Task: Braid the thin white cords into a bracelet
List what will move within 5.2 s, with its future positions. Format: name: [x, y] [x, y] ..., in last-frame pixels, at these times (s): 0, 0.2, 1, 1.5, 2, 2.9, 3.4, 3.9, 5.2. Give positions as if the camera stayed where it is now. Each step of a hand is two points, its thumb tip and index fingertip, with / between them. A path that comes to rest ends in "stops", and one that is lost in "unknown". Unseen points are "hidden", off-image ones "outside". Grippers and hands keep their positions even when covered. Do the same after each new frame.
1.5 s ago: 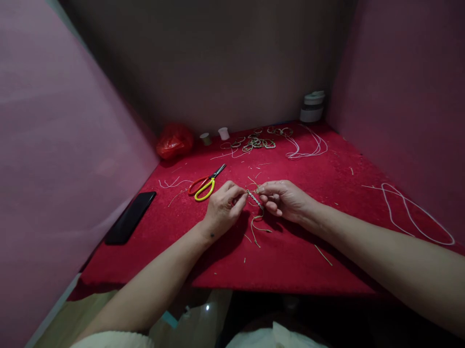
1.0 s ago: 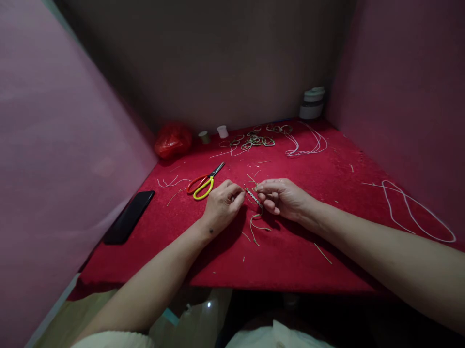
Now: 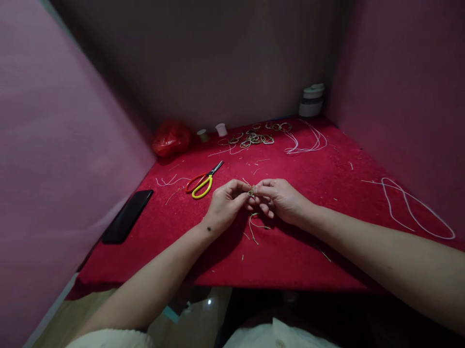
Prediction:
left hand: [253, 195]/[252, 193] [252, 196]/[249, 191] [255, 200]/[252, 192] [250, 193]/[248, 197] [248, 201]/[244, 204] [250, 204]/[245, 206] [244, 188]/[243, 193] [250, 197]/[246, 201] [248, 201]/[247, 205]
right hand: [253, 192]/[256, 195] [252, 193]/[257, 196] [253, 191]/[257, 194] [253, 193]/[257, 196] [254, 191]/[258, 193] [255, 190]/[259, 192] [250, 204]/[252, 208] [253, 207]/[255, 210] [252, 195]/[257, 200]

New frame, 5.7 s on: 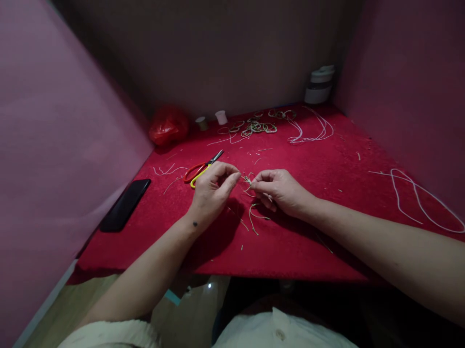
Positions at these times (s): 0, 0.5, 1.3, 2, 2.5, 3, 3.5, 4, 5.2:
left hand: [239, 175]/[239, 179] [251, 184]/[247, 190] [250, 184]/[248, 189] [249, 188]/[250, 190] [246, 186]/[248, 184] [250, 187]/[250, 189] [251, 190]/[250, 194] [249, 190]/[252, 188] [249, 185]/[248, 190]

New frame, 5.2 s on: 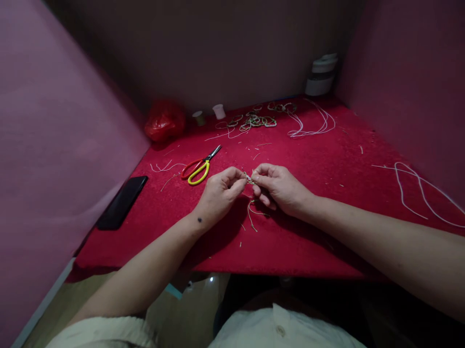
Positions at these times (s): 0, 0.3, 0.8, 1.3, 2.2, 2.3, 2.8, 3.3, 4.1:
left hand: [247, 181]/[246, 186] [250, 181]/[248, 180] [248, 179]/[243, 174] [250, 182]/[241, 176] [254, 181]/[251, 184] [254, 181]/[251, 184] [255, 182]/[251, 186] [255, 183]/[250, 186] [252, 177]/[247, 184]

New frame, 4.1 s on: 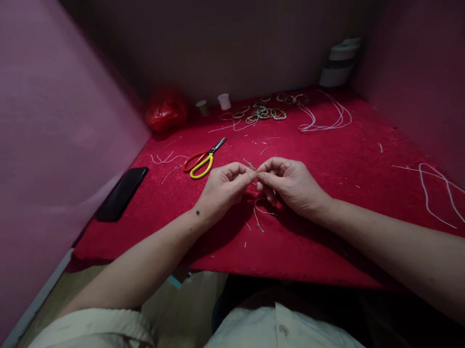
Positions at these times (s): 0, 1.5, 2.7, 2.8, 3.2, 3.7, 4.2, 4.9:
left hand: [260, 173]/[254, 180] [255, 175]/[256, 167] [253, 175]/[250, 181] [253, 175]/[250, 181] [249, 170]/[247, 160] [250, 169]/[244, 173] [259, 176]/[253, 182] [258, 178]/[252, 182]
right hand: [255, 174]/[260, 176] [254, 176]/[262, 184] [253, 178]/[264, 189] [253, 178]/[264, 191] [254, 178]/[261, 187] [258, 178]/[261, 178] [260, 179]/[257, 181] [257, 177]/[259, 172]

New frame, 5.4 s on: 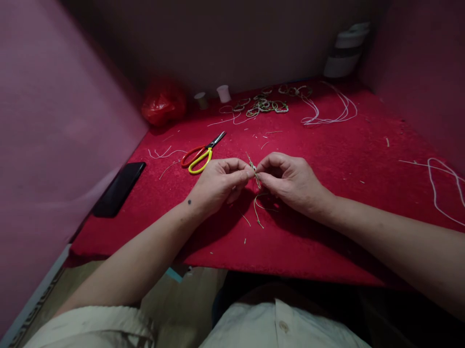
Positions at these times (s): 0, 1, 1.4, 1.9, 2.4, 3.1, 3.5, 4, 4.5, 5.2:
left hand: [258, 173]/[252, 178] [258, 175]/[251, 179] [258, 174]/[251, 180] [257, 177]/[253, 183] [256, 178]/[254, 183] [254, 177]/[255, 183] [255, 177]/[256, 181] [256, 177]/[254, 181] [255, 184]/[255, 186] [256, 182]/[255, 186]
right hand: [258, 174]/[258, 177] [261, 177]/[261, 173] [258, 175]/[261, 175] [255, 176]/[260, 182] [254, 178]/[261, 183] [255, 177]/[259, 185] [255, 176]/[261, 184] [255, 176]/[262, 181] [257, 181]/[262, 187] [257, 180]/[263, 186]

